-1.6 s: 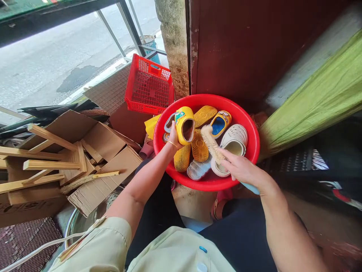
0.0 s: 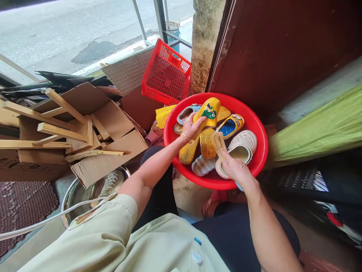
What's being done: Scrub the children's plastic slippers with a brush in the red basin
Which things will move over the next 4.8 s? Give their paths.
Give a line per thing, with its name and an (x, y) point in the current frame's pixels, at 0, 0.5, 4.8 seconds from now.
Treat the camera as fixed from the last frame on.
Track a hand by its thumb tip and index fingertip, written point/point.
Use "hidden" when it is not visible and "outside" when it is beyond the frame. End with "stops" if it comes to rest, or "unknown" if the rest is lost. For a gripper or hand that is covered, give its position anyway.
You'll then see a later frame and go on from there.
scrub brush with pale bristles and blue handle: (222, 151) (216, 161) (218, 155)
yellow slipper with green cartoon: (207, 116) (205, 120) (202, 107)
left hand: (205, 117)/(203, 116) (196, 113)/(212, 122) (203, 120)/(196, 107)
right hand: (224, 162)/(222, 151) (219, 160)/(215, 155) (211, 163)/(213, 155)

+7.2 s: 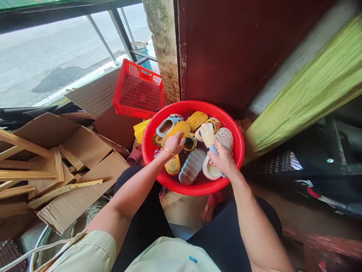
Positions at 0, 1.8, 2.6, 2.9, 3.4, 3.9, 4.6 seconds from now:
scrub brush with pale bristles and blue handle: (210, 141) hidden (202, 139) (205, 140) (208, 141) (200, 141) (207, 141)
small yellow clog with teal insole: (188, 142) hidden (175, 128) (180, 131) (190, 141) stops
light blue children's clog: (192, 166) (192, 166) (192, 166) (192, 166) (187, 170) (189, 163) (185, 148)

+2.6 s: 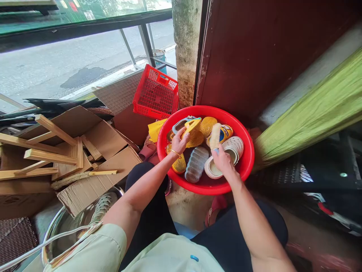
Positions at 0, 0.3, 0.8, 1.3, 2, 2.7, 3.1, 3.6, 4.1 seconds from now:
scrub brush with pale bristles and blue handle: (215, 141) (217, 142) (220, 144) (212, 143) (219, 144) (219, 135) (220, 130) (222, 132) (205, 151)
small yellow clog with teal insole: (192, 128) (195, 132) (198, 138) stops
light blue children's clog: (196, 165) (196, 165) (200, 168) (201, 163) (201, 147) (204, 137) (205, 128) (196, 129) (198, 129)
left hand: (189, 135)/(189, 130) (193, 149)/(196, 136) (202, 168)/(196, 157) (203, 176)/(201, 157) (196, 150)/(199, 140) (205, 144)/(203, 129) (205, 140)/(201, 120) (193, 125)/(198, 127) (192, 125)/(199, 130)
right hand: (211, 152)/(217, 144) (216, 153)/(221, 146) (219, 154)/(221, 147) (212, 155)/(216, 147) (217, 152)/(221, 146) (214, 151)/(218, 141) (213, 149)/(220, 137) (216, 151)/(226, 137) (210, 162)/(207, 153)

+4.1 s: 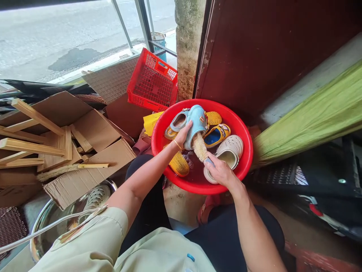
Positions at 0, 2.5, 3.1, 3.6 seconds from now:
scrub brush with pale bristles and blue handle: (201, 150) (212, 127) (226, 142) (221, 141)
light blue children's clog: (196, 125) (193, 114) (196, 121) (198, 126)
left hand: (190, 121)/(197, 126) (191, 118)/(192, 112) (195, 138)/(196, 121) (192, 139)/(195, 125)
right hand: (206, 162)/(204, 151) (211, 139)/(211, 137) (225, 148)/(222, 150) (221, 150)/(220, 155)

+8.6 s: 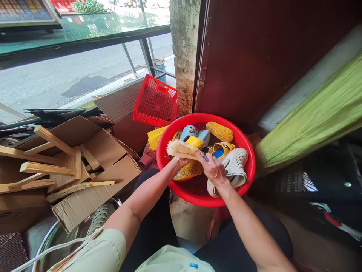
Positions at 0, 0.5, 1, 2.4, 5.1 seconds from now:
scrub brush with pale bristles and blue handle: (186, 151) (205, 136) (190, 147) (220, 137) (220, 137)
yellow slipper with green cartoon: (193, 144) (192, 147) (200, 147) (202, 152) hidden
left hand: (187, 144)/(192, 142) (192, 147)/(199, 145) (192, 144)/(203, 146) (202, 163)/(195, 140) unknown
right hand: (205, 162)/(196, 152) (207, 156)/(209, 142) (204, 163)/(201, 152) (221, 153)/(223, 144) (222, 150)/(222, 142)

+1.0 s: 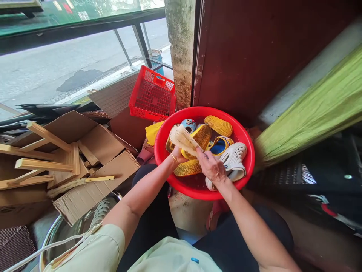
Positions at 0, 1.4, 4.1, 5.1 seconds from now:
scrub brush with pale bristles and blue handle: (187, 141) (218, 130) (218, 131) (208, 142)
yellow slipper with green cartoon: (197, 141) (199, 146) hidden (195, 131)
left hand: (190, 138)/(200, 140) (199, 157)/(192, 134) unknown
right hand: (202, 157)/(198, 146) (219, 147)/(221, 137) (220, 143)/(220, 136) (211, 151)/(211, 147)

